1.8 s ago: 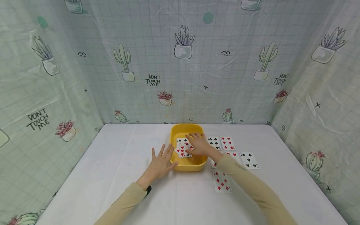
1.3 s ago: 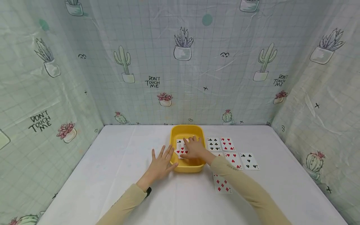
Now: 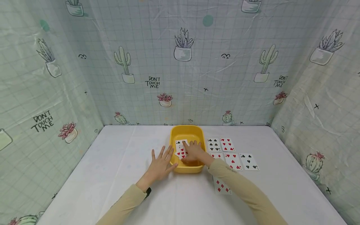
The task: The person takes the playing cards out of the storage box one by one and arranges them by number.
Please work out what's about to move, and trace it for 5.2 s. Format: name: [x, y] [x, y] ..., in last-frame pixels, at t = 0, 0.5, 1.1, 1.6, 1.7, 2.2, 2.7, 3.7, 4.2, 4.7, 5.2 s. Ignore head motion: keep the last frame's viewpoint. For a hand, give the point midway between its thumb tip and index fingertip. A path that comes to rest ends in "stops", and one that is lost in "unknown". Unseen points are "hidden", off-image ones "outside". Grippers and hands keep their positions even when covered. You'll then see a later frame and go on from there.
eight of hearts card: [183, 151] [185, 152] [188, 146] [195, 145] [197, 145] [205, 148] [213, 152] [231, 171] [237, 178] [239, 185] [240, 184]
right hand: [181, 151] [183, 150] [187, 146] [195, 145] [197, 145] [205, 148] [214, 154] [232, 170] [238, 178] [238, 186] [240, 185]

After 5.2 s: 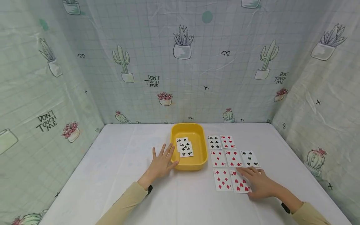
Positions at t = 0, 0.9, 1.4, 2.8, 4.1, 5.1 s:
right hand: [241, 182] [241, 182] [239, 176] [212, 144] [193, 142] [184, 148]

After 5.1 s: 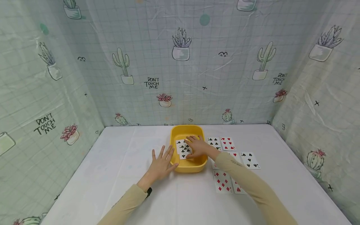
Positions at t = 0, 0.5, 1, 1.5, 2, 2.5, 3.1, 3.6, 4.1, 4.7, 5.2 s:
eight of clubs card: [186, 151] [186, 151] [186, 151] [185, 151] [185, 150] [187, 145] [192, 142] [198, 143] [206, 148] [219, 155] [230, 160]
right hand: [184, 149] [183, 149] [183, 151] [183, 151] [183, 149] [185, 144] [191, 141] [197, 142] [205, 146] [220, 153] [230, 160]

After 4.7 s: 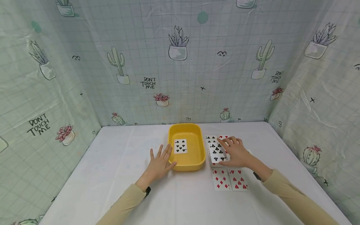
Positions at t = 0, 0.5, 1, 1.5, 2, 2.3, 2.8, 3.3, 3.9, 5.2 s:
eight of clubs card: [217, 153] [228, 158] [240, 166] [250, 171] [256, 176] [256, 178] stops
right hand: [217, 152] [228, 158] [240, 165] [249, 170] [255, 175] [255, 177] [256, 178] [256, 174] [237, 154] [195, 141]

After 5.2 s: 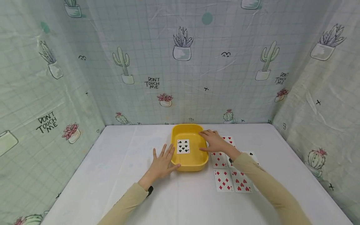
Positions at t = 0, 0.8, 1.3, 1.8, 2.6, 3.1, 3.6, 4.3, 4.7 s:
eight of spades card: [183, 146] [183, 146] [183, 146] [183, 147] [184, 147] [185, 146] [188, 145] [196, 146] [205, 149]
right hand: [198, 141] [184, 145] [182, 146] [181, 147] [182, 147] [184, 146] [187, 146] [195, 146] [204, 149]

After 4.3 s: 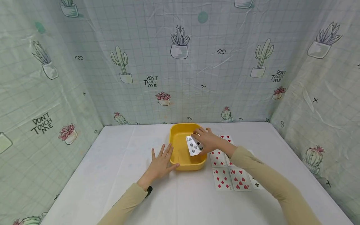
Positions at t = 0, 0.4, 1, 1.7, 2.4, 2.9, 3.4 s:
eight of spades card: [195, 145] [203, 147] [219, 151] [243, 158] [266, 167] [276, 171] [276, 176]
right hand: [193, 145] [202, 148] [220, 151] [242, 158] [265, 166] [276, 170] [275, 175]

